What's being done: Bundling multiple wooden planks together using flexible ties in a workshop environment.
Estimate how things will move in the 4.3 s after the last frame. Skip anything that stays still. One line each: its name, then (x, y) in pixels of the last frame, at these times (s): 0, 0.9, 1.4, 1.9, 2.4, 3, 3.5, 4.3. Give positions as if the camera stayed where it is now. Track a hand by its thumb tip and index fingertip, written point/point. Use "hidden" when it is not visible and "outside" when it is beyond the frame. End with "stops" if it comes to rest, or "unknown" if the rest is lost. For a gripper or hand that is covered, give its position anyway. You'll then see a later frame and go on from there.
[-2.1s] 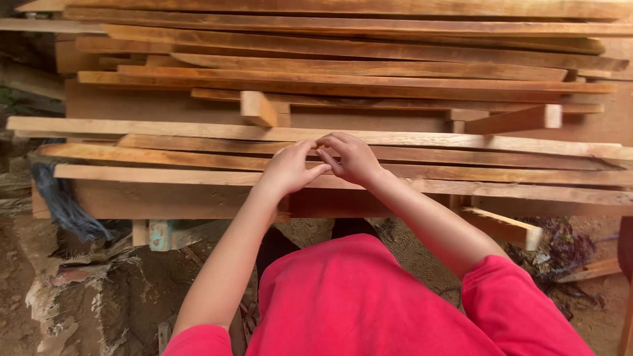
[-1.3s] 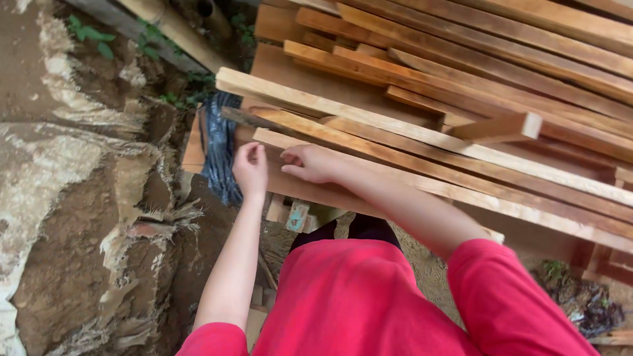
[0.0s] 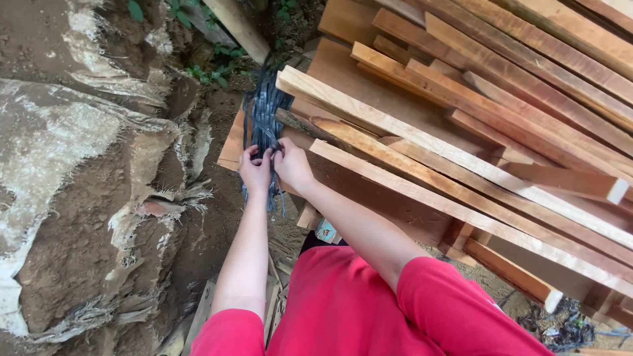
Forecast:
black plastic tie strip: (274, 150) (480, 121) (449, 180) (454, 178) (484, 201) (493, 142) (460, 185) (461, 179)
left hand: (270, 151)/(258, 147) (287, 149)/(277, 144) (381, 188)/(382, 186) (388, 192)/(386, 189) (443, 230)/(447, 229) (500, 199)/(494, 212) (483, 146)/(461, 157) (455, 170)/(448, 175)
right hand: (279, 154)/(274, 149) (476, 124)/(471, 116) (459, 148)/(450, 144) (464, 151)/(474, 148) (488, 170)/(471, 157) (483, 143)/(464, 147) (476, 166)/(471, 166) (470, 156)/(467, 162)

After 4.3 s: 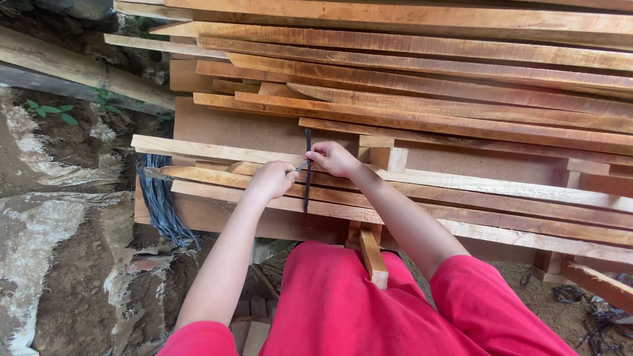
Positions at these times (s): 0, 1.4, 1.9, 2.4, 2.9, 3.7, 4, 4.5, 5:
black plastic tie strip: (308, 180) (307, 180) (314, 163) (316, 164) (311, 187) (311, 165) (313, 167) (313, 165) (311, 173)
left hand: (293, 175)/(294, 180) (305, 161)/(305, 163) (313, 173)/(314, 186) (315, 177)/(316, 191) (319, 150)/(325, 156) (311, 174)/(311, 192) (315, 176)/(314, 193) (313, 179)/(319, 189) (287, 140)/(291, 144)
right hand: (309, 157)/(311, 163) (312, 153)/(323, 160) (316, 140)/(323, 147) (322, 158)/(345, 158) (320, 151)/(322, 157) (310, 151)/(312, 155) (310, 150)/(311, 155) (309, 139)/(306, 146) (305, 146)/(311, 149)

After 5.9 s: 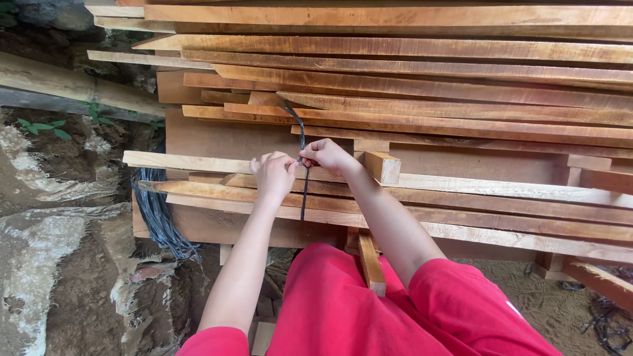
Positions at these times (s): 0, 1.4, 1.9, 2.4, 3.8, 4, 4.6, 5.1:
left hand: (296, 166)/(295, 164) (308, 157)/(305, 156) (308, 156)/(303, 153) (310, 156)/(305, 153) (297, 149)/(295, 147) (289, 161)/(281, 149) (195, 204)/(188, 197) (140, 225)/(135, 221)
right hand: (301, 153)/(301, 159) (317, 160)/(313, 169) (315, 158)/(314, 168) (305, 167)/(315, 171) (313, 169)/(320, 169) (312, 173)/(321, 163) (196, 213)/(197, 203) (133, 231)/(132, 227)

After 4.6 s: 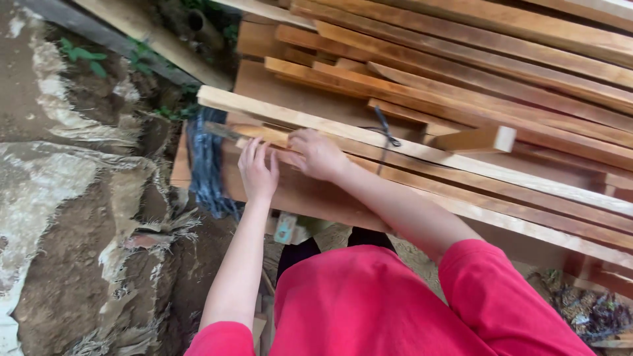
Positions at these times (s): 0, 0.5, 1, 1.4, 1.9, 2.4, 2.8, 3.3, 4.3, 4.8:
black plastic tie strip: hidden (186, 153) (164, 159) (186, 162) (252, 144) (503, 194) (552, 195) (561, 185) hidden hidden
left hand: (276, 152)/(271, 144) (188, 172)/(184, 167) (169, 163)/(168, 164) (183, 166)/(183, 166) (218, 161)/(235, 164) (459, 159)/(459, 158) (578, 180)/(549, 156) (569, 180)/(559, 185) (556, 187)/(525, 183) (559, 197)/(536, 199)
right hand: (288, 157)/(291, 147) (191, 173)/(190, 169) (194, 166)/(196, 163) (194, 146)/(196, 156) (242, 123)/(235, 114) (503, 154)/(488, 160) (555, 208)/(545, 207) (573, 195)/(557, 191) (504, 230)/(491, 231) (520, 231)/(507, 234)

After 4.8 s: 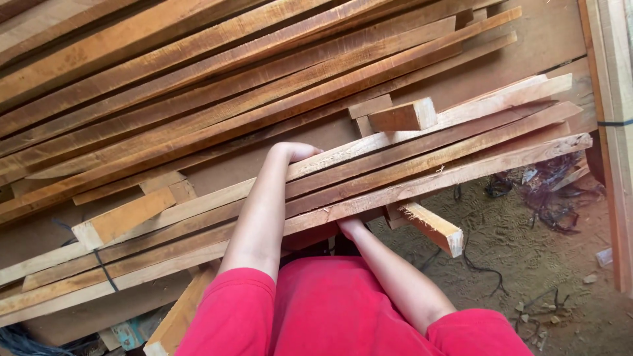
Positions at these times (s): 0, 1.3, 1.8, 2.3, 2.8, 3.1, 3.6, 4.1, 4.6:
black plastic tie strip: hidden hidden (306, 133) (300, 149) (333, 198) (329, 165) (327, 178) (332, 193) (328, 179)
left hand: (327, 154)/(322, 160) (307, 145)/(306, 141) (319, 147)/(287, 121) (312, 157)/(282, 134) (318, 146)/(317, 139) (310, 140)/(312, 145) (314, 137)/(317, 140) (318, 147)/(318, 143) (316, 134)/(318, 145)
right hand: (329, 198)/(329, 203) (335, 210)/(333, 214) (333, 211)/(345, 228) (335, 220)/(341, 234) (328, 174)/(320, 191) (328, 128)/(309, 123) (316, 159)/(319, 153) (317, 157)/(316, 158) (316, 144)/(316, 161)

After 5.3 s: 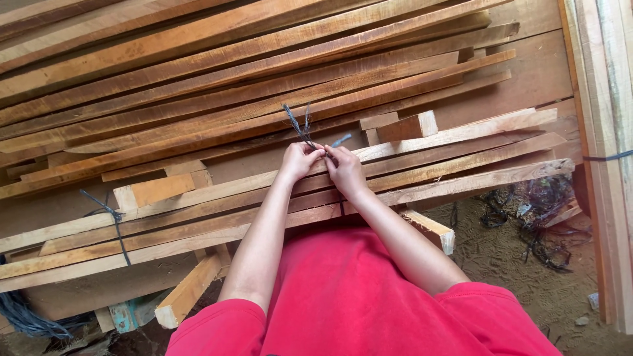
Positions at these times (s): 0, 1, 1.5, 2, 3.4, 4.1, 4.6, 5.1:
black plastic tie strip: (337, 190) (332, 181) (332, 180) (335, 185) (328, 172) stops
left hand: (322, 155)/(323, 151) (324, 148)/(323, 145) (323, 146)/(321, 146) (320, 137)/(322, 146) (303, 135)/(305, 142) (308, 157)/(311, 157) (319, 154)/(318, 150) (321, 153)/(322, 153)
right hand: (326, 159)/(323, 149) (326, 165)/(323, 167) (325, 167)/(320, 164) (325, 149)/(321, 146) (314, 147)/(318, 147) (320, 149)/(319, 154) (320, 148)/(322, 146) (325, 151)/(326, 152)

